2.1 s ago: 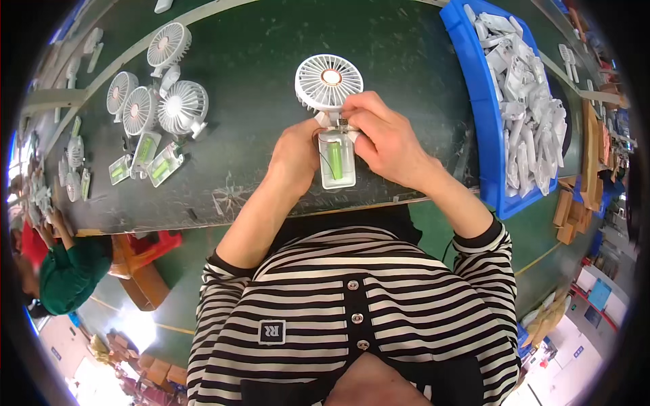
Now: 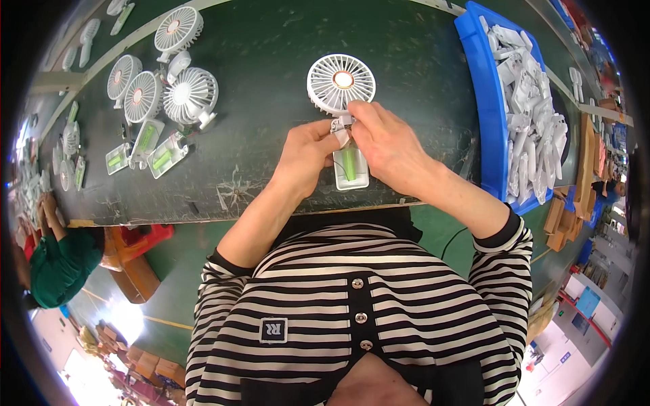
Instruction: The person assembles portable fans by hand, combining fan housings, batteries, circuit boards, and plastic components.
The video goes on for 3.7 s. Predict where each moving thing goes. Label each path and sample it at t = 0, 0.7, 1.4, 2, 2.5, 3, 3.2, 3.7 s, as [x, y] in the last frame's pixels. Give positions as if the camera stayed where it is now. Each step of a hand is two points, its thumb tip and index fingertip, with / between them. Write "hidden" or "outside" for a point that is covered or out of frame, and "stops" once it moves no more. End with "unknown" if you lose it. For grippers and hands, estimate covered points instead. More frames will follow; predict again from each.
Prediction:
white handheld fan with green battery: [344, 110] [343, 115] [351, 115] [350, 118] [346, 123] [324, 76] stops
left hand: [345, 132]/[352, 130] [340, 135]/[347, 134] [340, 137]/[352, 129] [346, 141]/[352, 133] [348, 134]/[356, 138] [344, 90]/[351, 86] [345, 84]/[348, 76] [342, 84]/[347, 79]
right hand: [362, 142]/[363, 134] [363, 144]/[360, 138] [373, 141]/[370, 136] [374, 145]/[372, 138] [369, 150]/[369, 145] [346, 140]/[357, 115] [347, 117]/[361, 101] [360, 115]/[361, 106]

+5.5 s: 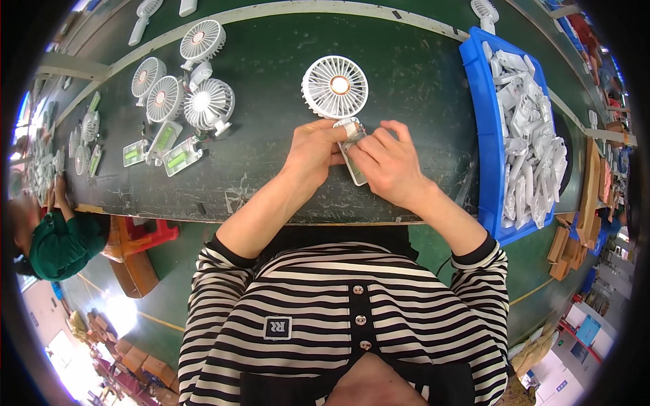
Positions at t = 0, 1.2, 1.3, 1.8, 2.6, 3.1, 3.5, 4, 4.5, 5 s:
white handheld fan with green battery: [341, 110] [341, 113] [341, 113] [338, 113] [312, 109] [315, 107] [330, 118] [325, 118] [325, 134] [328, 106]
round white fan head: outside outside outside outside outside outside outside outside outside [245, 21]
white handle housing with green battery: outside outside outside outside outside outside outside outside outside [242, 73]
left hand: [348, 127]/[354, 124] [348, 135]/[352, 130] [348, 136]/[352, 131] [344, 135]/[350, 131] [327, 131]/[335, 126] [329, 126]/[334, 117] [336, 140]/[342, 136] [330, 134]/[337, 133] [331, 147]/[339, 148] [320, 124]/[324, 118]
right hand: [360, 167]/[353, 148] [373, 170]/[385, 125] [374, 168]/[386, 125] [364, 178]/[367, 141] [365, 193]/[347, 162] [354, 177]/[368, 125] [354, 191]/[342, 170] [359, 99]/[351, 89] outside [245, 101]/[246, 76]

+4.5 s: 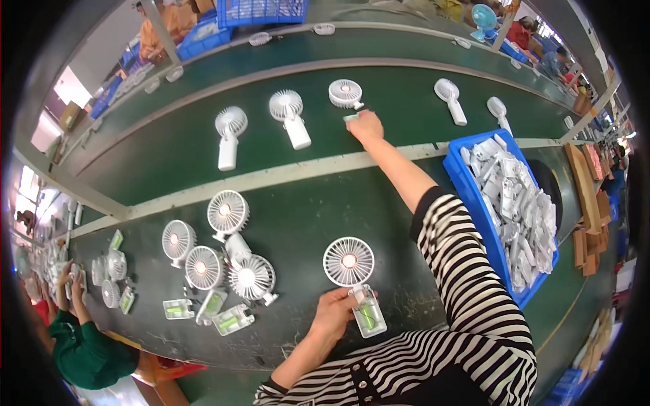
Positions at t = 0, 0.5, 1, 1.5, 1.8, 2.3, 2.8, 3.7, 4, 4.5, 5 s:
white handheld fan with green battery: [355, 282] [328, 247] [322, 265] [350, 264] [352, 256] [362, 262] [362, 261] [364, 256] [355, 256] [336, 260] [343, 258]
round white fan head: [345, 93] [271, 196] [249, 218] stops
white handle housing with green battery: [352, 120] [284, 250] [286, 270] stops
white plastic handle cover: hidden hidden hidden [431, 232] [378, 274] [401, 287] [380, 292] [383, 289] [380, 287] [367, 290] [371, 291]
left hand: [363, 292]/[369, 289] [348, 274]/[349, 266] [350, 285]/[355, 279] [366, 282]/[370, 279] [368, 287]/[372, 280] [367, 278]/[376, 278] unknown
right hand: [349, 128]/[355, 119] [286, 271]/[281, 248] [493, 193]/[496, 188] [452, 250]/[445, 214] [389, 295]/[388, 267] [405, 310]/[411, 280] [387, 314]/[390, 287] [384, 312]/[389, 284] [384, 310]/[389, 280] [375, 309]/[378, 299] [371, 310]/[374, 293]

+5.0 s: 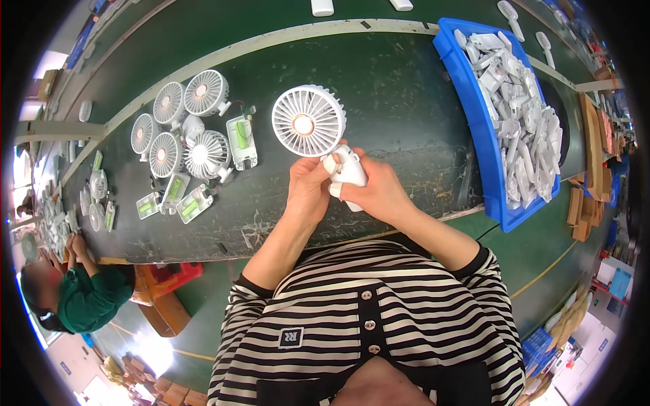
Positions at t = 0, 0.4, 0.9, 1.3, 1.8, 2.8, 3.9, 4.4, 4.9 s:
white handheld fan with green battery: [319, 138] [320, 140] [306, 133] outside [400, 4] stops
round white fan head: [206, 93] [206, 93] [206, 93] [206, 93] [199, 95] [386, 96] [355, 128] [341, 127] [322, 115]
white handle housing with green battery: [242, 141] [242, 141] [242, 141] [242, 141] [239, 134] [335, 169] [334, 190] [327, 189] [325, 188]
white plastic handle cover: [348, 176] [350, 176] [337, 168] outside [417, 17] stops
left hand: [335, 155]/[344, 143] [340, 154]/[346, 141] [339, 145]/[339, 127] [245, 167]/[237, 148] [255, 155]/[233, 133] [320, 170]/[331, 141] [345, 178]/[348, 161] [341, 166]/[341, 162] [315, 145]/[329, 151]
right hand: [335, 190]/[343, 172] [339, 182]/[342, 165] [338, 163]/[335, 152] [336, 11]/[343, 3] [211, 96]/[217, 60] [400, 104]/[380, 87] [367, 138]/[366, 108] [351, 136]/[346, 109] [353, 176]/[351, 161]

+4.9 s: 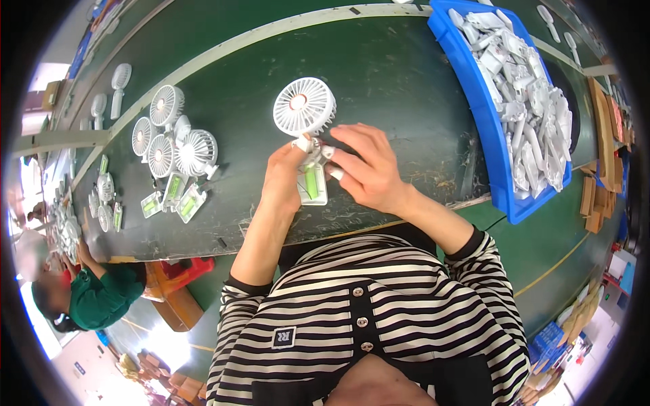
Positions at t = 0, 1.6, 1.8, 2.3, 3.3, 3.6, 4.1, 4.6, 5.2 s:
round white fan head: [305, 107] [283, 119] [286, 124] [288, 122] [291, 125] [293, 124] [300, 123] [310, 124] [308, 123]
white handle housing with green battery: [312, 181] [319, 183] [321, 187] [318, 186] [320, 190] [319, 190] [323, 192] [333, 193] [331, 193]
left hand: [304, 137]/[320, 142] [308, 144]/[324, 141] [309, 145]/[326, 145] [301, 146]/[321, 137] [301, 149]/[322, 146] [292, 151]/[318, 143] [311, 159]/[328, 156] [317, 164]/[327, 160] [322, 169]/[332, 157]

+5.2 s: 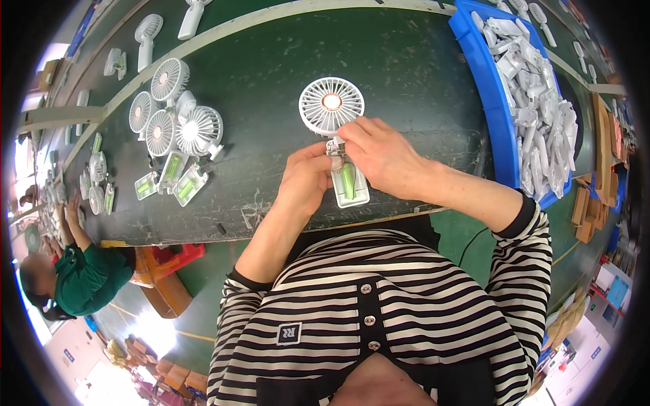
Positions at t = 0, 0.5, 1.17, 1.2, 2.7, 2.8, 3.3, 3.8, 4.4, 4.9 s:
round white fan head: [332, 106] [333, 106] [298, 91] [299, 91] [311, 107] [314, 106] [317, 102] stops
white handle housing with green battery: [349, 181] [351, 179] [342, 147] [341, 148] [338, 168] [341, 166] [353, 168] [356, 171] [347, 166] [349, 166]
white plastic handle cover: hidden hidden hidden hidden [522, 36] [508, 31] [349, 123] [367, 148] [349, 161] [352, 160]
left hand: [335, 156]/[346, 144] [336, 148]/[349, 140] [328, 126]/[333, 117] [328, 127]/[333, 118] [328, 142]/[336, 138] [329, 141]/[338, 139] [337, 141]/[345, 134] [341, 141]/[348, 136] [316, 125]/[342, 128] [343, 136]/[353, 135]
right hand: [359, 160]/[355, 152] [360, 159]/[358, 152] [332, 158]/[355, 100] [332, 156]/[355, 100] [524, 59]/[515, 38] [527, 53]/[521, 25] [359, 139]/[369, 101] [377, 173]/[380, 131] [358, 182]/[362, 143] [357, 179]/[360, 143]

